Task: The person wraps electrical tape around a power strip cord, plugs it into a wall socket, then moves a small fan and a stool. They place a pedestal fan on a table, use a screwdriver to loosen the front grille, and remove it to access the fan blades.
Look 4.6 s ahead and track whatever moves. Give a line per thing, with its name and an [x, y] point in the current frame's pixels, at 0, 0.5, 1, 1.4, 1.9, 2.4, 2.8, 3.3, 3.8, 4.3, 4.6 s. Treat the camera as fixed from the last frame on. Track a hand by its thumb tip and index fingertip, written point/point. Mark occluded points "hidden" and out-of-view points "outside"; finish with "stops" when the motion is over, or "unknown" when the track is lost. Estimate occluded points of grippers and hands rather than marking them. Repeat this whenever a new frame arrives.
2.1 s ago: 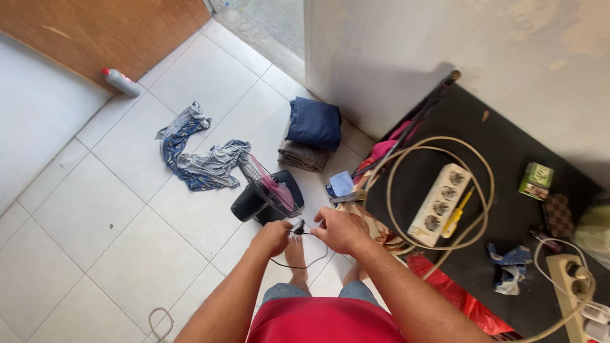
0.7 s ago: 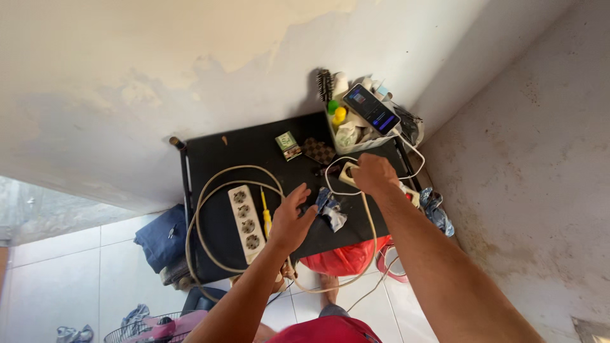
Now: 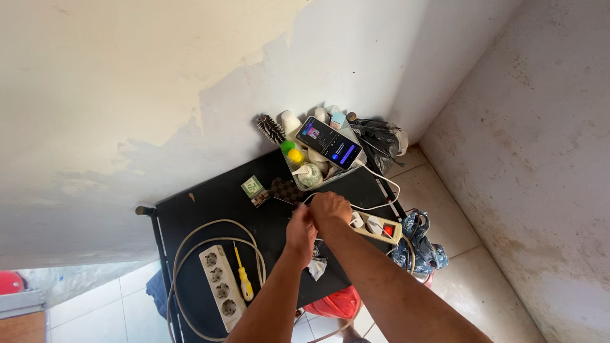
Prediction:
cream four-socket power strip with cord: [222, 287] [222, 287] [221, 272] [226, 278] [215, 287] [215, 287] [221, 276] [172, 285] [103, 341] outside outside
small blue and white rag: [316, 264] [316, 264] [316, 264] [316, 264] [316, 264] [298, 245] [289, 267] [171, 306] outside outside outside
left hand: [302, 203]/[318, 200] [274, 204]/[293, 200] [244, 287]/[208, 286] [240, 289]/[215, 289] [264, 321]/[250, 294] [204, 302]/[212, 300] [242, 298]/[217, 307] [159, 305]/[184, 295] outside outside outside
right hand: [320, 212]/[325, 212] [304, 205]/[318, 203] [241, 248]/[245, 248] [262, 263]/[286, 252] [251, 281]/[258, 283] [294, 270]/[294, 247] [282, 273]/[288, 259] [168, 323]/[173, 309] outside outside outside

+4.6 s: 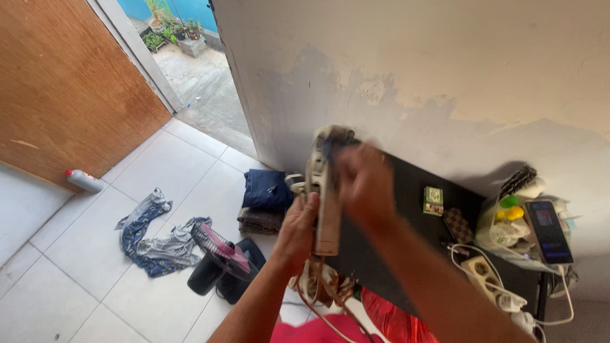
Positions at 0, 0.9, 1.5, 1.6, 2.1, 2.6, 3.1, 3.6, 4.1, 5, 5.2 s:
cream four-socket power strip with cord: [326, 193] [281, 150] [277, 170] [271, 170] [296, 164] [362, 178] [413, 194] [416, 196] [414, 199] [392, 179] [393, 171]
small blue and white rag: [335, 145] [330, 195] [322, 193] [306, 213] [321, 195] [394, 204] [441, 224] [444, 224] [442, 229] [412, 214] [415, 206]
left hand: [311, 200]/[323, 205] [287, 160]/[307, 164] [275, 162]/[301, 164] [274, 164]/[290, 163] [307, 172]/[310, 168] [380, 204]/[374, 192] [431, 220]/[420, 206] [436, 220]/[421, 206] [433, 223]/[419, 209] [382, 175]/[391, 174] [383, 172]/[394, 171]
right hand: [338, 167]/[338, 160] [342, 211]/[341, 203] [326, 209]/[324, 195] [318, 227]/[317, 214] [324, 224]/[315, 212] [397, 230]/[399, 212] [522, 243]/[553, 231] [527, 238]/[563, 227] [499, 227]/[515, 214] [412, 215]/[419, 208] [416, 204]/[423, 201]

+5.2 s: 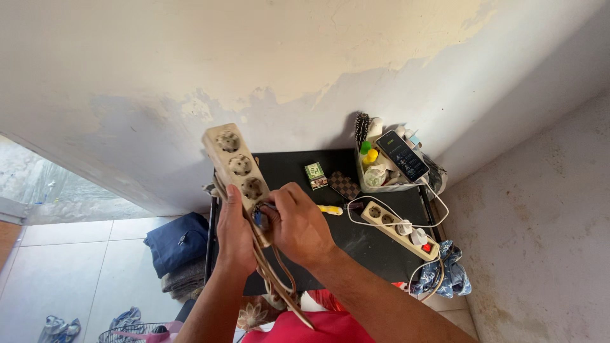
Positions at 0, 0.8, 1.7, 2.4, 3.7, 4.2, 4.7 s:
cream four-socket power strip with cord: [244, 181] [287, 217] [277, 211] [272, 206] [272, 205] [253, 201] [264, 214]
small blue and white rag: [260, 216] [255, 174] [275, 175] [274, 185] [276, 173] [253, 172] [232, 156]
left hand: [229, 191]/[246, 180] [263, 207]/[292, 212] [282, 229]/[281, 218] [275, 223]/[275, 209] [276, 223]/[269, 207] [236, 199]/[255, 190] [266, 216]/[268, 206]
right hand: [266, 210]/[270, 204] [260, 158]/[272, 159] [292, 185]/[297, 184] [279, 188]/[281, 199] [293, 170]/[290, 175] [271, 196]/[275, 186] [242, 152]/[243, 146]

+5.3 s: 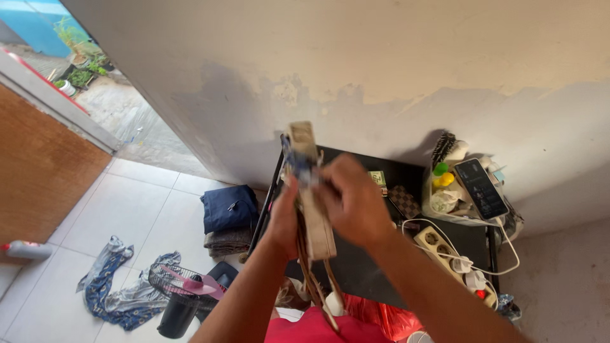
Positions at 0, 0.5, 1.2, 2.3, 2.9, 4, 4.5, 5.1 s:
cream four-socket power strip with cord: [312, 192] [295, 177] [300, 183] [329, 182] [341, 208] [340, 193] [325, 191] [181, 287]
small blue and white rag: [303, 166] [324, 209] [334, 207] [341, 215] [347, 193] [337, 166] [342, 186] [258, 269]
left hand: [296, 179]/[316, 184] [285, 171]/[310, 172] [305, 177]/[313, 182] [304, 175]/[341, 190] [326, 193]/[339, 198] [350, 226]/[321, 203] [327, 206]/[317, 189] [175, 298]/[199, 247]
right hand: [317, 190]/[320, 180] [322, 228]/[331, 194] [336, 235]/[334, 220] [338, 236]/[339, 216] [339, 208]/[347, 190] [347, 183]/[355, 174] [355, 196]/[356, 176] [249, 250]/[242, 262]

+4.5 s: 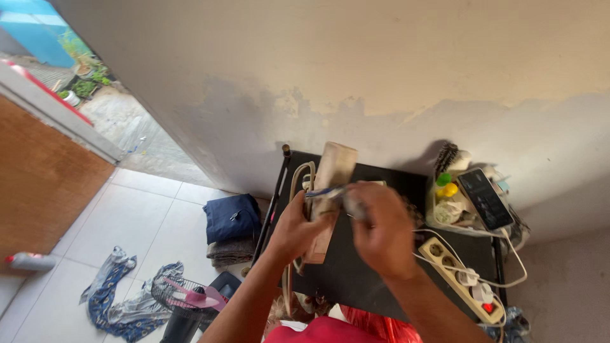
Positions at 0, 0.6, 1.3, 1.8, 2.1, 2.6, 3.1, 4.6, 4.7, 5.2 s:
cream four-socket power strip with cord: [326, 202] [182, 303] outside outside outside hidden hidden hidden hidden hidden
small blue and white rag: [343, 199] [258, 282] outside outside outside hidden hidden hidden hidden hidden
left hand: [329, 218]/[318, 200] [176, 316]/[200, 261] outside outside outside unknown
right hand: [356, 209]/[357, 190] [250, 264]/[243, 275] outside outside outside unknown

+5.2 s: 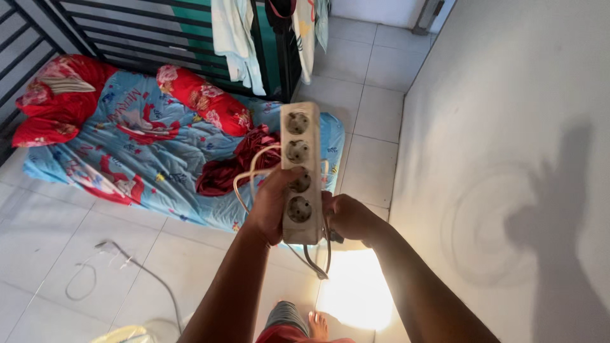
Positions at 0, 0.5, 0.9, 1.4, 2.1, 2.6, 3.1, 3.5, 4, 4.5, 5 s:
cream four-socket power strip with cord: [301, 173] [348, 5] outside outside outside outside outside outside outside outside outside
small blue and white rag: [334, 233] [371, 98] [421, 14] outside outside outside outside outside outside outside outside
left hand: [296, 172]/[311, 166] [338, 39]/[352, 45] [378, 2]/[387, 18] outside outside outside outside outside outside outside outside
right hand: [319, 219]/[317, 224] [366, 71]/[356, 83] outside/[408, 1] outside outside outside outside outside outside outside outside

